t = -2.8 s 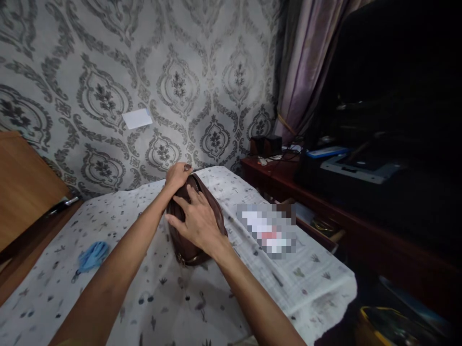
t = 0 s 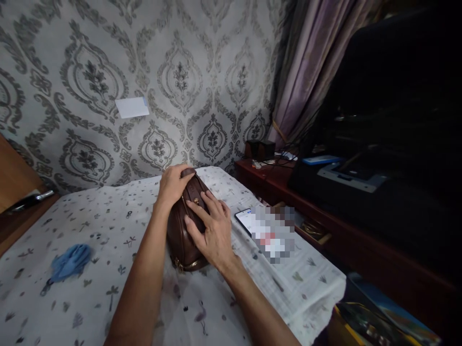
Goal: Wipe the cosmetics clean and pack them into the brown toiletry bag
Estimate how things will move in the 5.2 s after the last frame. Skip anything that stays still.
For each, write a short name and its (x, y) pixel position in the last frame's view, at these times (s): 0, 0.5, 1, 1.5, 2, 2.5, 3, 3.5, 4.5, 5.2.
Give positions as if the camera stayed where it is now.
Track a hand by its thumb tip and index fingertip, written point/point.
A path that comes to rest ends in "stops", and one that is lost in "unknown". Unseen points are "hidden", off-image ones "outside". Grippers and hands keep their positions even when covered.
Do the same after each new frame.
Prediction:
left hand: (191, 173)/(194, 171) (194, 170)/(194, 176) (173, 174)/(171, 181) (175, 177)/(171, 186) (177, 180)/(171, 187) (197, 178)/(200, 172) (203, 171)/(197, 180) (191, 179)/(186, 166) (177, 196)/(182, 181) (176, 183)/(179, 189)

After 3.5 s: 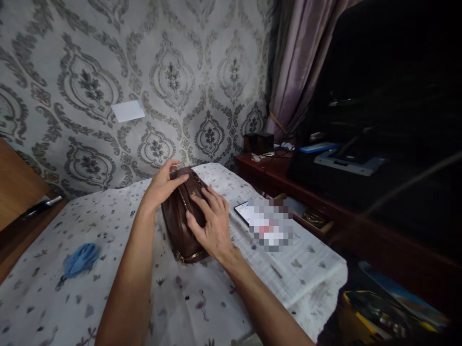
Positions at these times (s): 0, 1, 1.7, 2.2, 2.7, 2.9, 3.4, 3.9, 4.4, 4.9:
left hand: (186, 176)/(181, 164) (174, 193)/(178, 178) (172, 180)/(175, 186) (175, 184)/(180, 187) (196, 179)/(197, 179) (196, 178)/(196, 181) (199, 178)/(199, 181) (198, 178)/(198, 181) (199, 179)/(199, 182) (204, 181)/(202, 188)
right hand: (189, 211)/(189, 197) (191, 212)/(187, 199) (190, 212)/(184, 203) (189, 213)/(184, 203) (209, 213)/(207, 206) (210, 215)/(204, 211) (222, 203)/(220, 201) (195, 218)/(215, 192) (194, 219)/(218, 189) (193, 219)/(209, 203)

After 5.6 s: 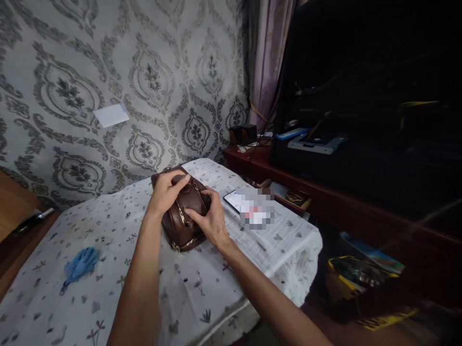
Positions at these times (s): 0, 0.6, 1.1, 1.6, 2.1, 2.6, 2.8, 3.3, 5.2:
left hand: (191, 175)/(189, 184) (165, 179)/(165, 179) unknown
right hand: (185, 209)/(201, 192) (187, 213)/(184, 204) (183, 214)/(183, 205) (187, 212)/(187, 203) (205, 195)/(206, 192) (207, 194)/(206, 192) (206, 196)/(208, 192) (199, 208)/(205, 197) (186, 219)/(208, 192)

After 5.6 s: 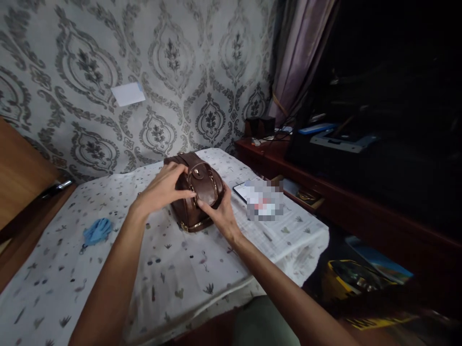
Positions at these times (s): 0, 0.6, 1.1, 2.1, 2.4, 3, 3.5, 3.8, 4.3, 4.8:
left hand: (195, 190)/(190, 178) (187, 193)/(191, 177) (184, 179)/(183, 187) (212, 203)/(212, 208) (208, 213)/(224, 199) (210, 208)/(216, 195) (208, 206)/(217, 194) (207, 208)/(216, 197) (205, 212)/(215, 199) (205, 212)/(215, 199)
right hand: (197, 200)/(219, 177) (195, 198)/(217, 178) (204, 196)/(218, 179) (206, 198)/(218, 179) (212, 198)/(217, 180) (211, 171)/(204, 165) (218, 177)/(210, 170) (218, 176)/(211, 169) (206, 173)/(207, 173) (216, 176)/(216, 179)

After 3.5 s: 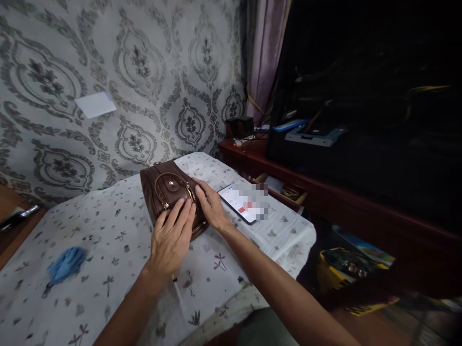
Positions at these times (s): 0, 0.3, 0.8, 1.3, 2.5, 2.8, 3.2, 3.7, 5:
left hand: (187, 220)/(196, 205) (186, 223)/(196, 208) (185, 227)/(195, 211) (185, 226)/(194, 211) (180, 224)/(183, 204) (181, 219)/(178, 198) (182, 190)/(184, 170) (187, 193)/(186, 196) (190, 197)/(191, 201)
right hand: (196, 186)/(188, 179) (195, 185)/(189, 177) (180, 184)/(183, 183) (190, 187)/(193, 188) (188, 212)/(197, 189) (187, 212)/(197, 188) (187, 213)/(197, 189) (188, 212)/(196, 189) (197, 198)/(197, 192)

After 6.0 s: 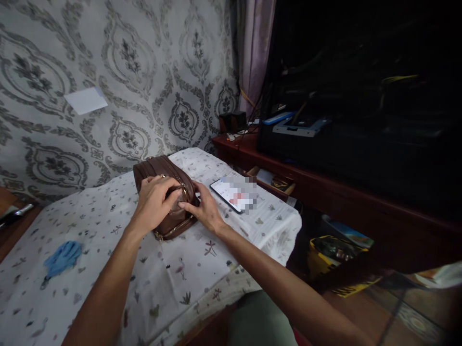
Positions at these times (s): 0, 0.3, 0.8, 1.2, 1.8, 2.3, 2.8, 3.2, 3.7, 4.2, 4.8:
left hand: (179, 187)/(181, 192) (179, 189)/(181, 193) (180, 192)/(181, 198) (157, 184)/(157, 174) (153, 187)/(152, 179) (156, 192)/(156, 182) (162, 196)/(162, 192) (158, 197)/(158, 196) (163, 217)/(167, 216) (160, 210)/(160, 205) (178, 217)/(187, 203)
right hand: (178, 202)/(186, 181) (178, 203)/(186, 181) (177, 203)/(186, 181) (172, 210)/(188, 179) (164, 208)/(191, 178) (164, 209)/(191, 178) (166, 210)/(190, 178) (168, 211)/(190, 178) (169, 210)/(187, 177) (182, 185)/(183, 187) (179, 179)/(184, 184)

